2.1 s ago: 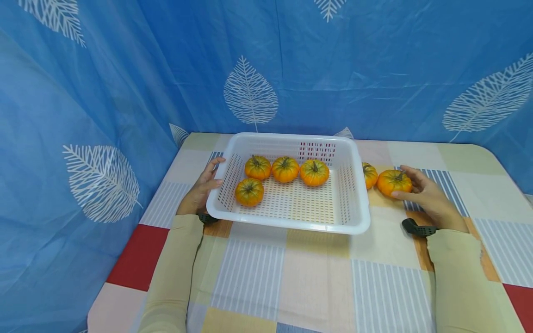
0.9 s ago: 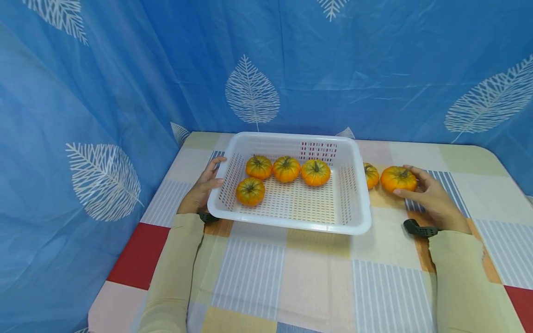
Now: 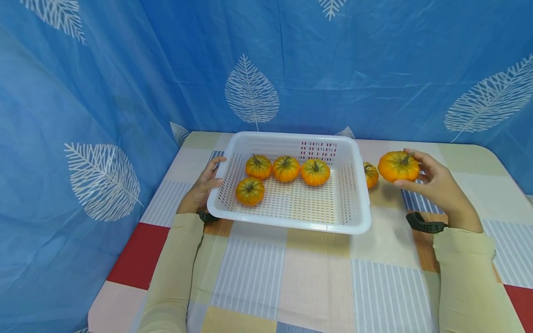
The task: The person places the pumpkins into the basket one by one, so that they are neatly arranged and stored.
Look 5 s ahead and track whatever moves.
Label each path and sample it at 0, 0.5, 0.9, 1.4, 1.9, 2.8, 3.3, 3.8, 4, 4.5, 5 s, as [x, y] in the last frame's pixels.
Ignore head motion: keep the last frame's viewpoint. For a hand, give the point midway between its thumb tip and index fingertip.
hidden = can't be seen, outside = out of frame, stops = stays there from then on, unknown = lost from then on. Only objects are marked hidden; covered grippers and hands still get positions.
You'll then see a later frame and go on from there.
small orange pumpkin: [399, 167] [387, 170] [381, 172] [369, 175] [357, 178] [327, 176] [312, 179] [303, 182] [299, 183] [292, 187] [285, 189]
right hand: [404, 164] [393, 167] [386, 169] [373, 174] [362, 179] [329, 176] [314, 179] [304, 180] [302, 181] [294, 186] [288, 187]

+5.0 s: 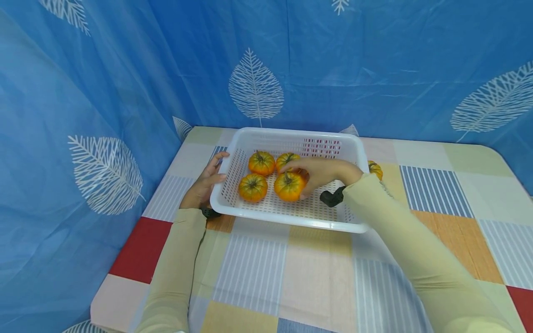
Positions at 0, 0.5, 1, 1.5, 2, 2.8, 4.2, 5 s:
right hand: [292, 185] [287, 188] [285, 189] [282, 189] [284, 188] [291, 175] [323, 162] [357, 162]

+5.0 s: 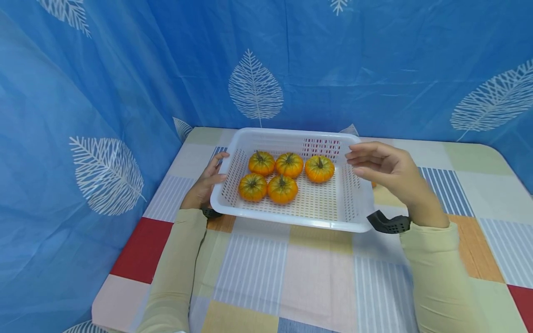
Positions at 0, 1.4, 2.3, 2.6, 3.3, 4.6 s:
small orange pumpkin: [374, 173] [374, 173] [374, 173] [374, 173] [375, 173] [386, 160]
right hand: [356, 161] [384, 161] [381, 168] [380, 171] [379, 173] [396, 157]

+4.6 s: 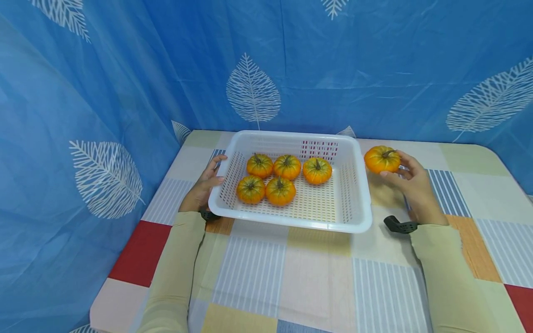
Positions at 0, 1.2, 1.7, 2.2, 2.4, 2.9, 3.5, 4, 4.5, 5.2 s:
small orange pumpkin: [382, 161] [376, 157] [365, 164] [349, 168] [343, 170] [330, 173] [318, 178] [313, 187] [313, 194] [311, 197]
right hand: [392, 158] [387, 156] [377, 162] [359, 164] [353, 166] [336, 170] [323, 174] [319, 184] [319, 190] [317, 192]

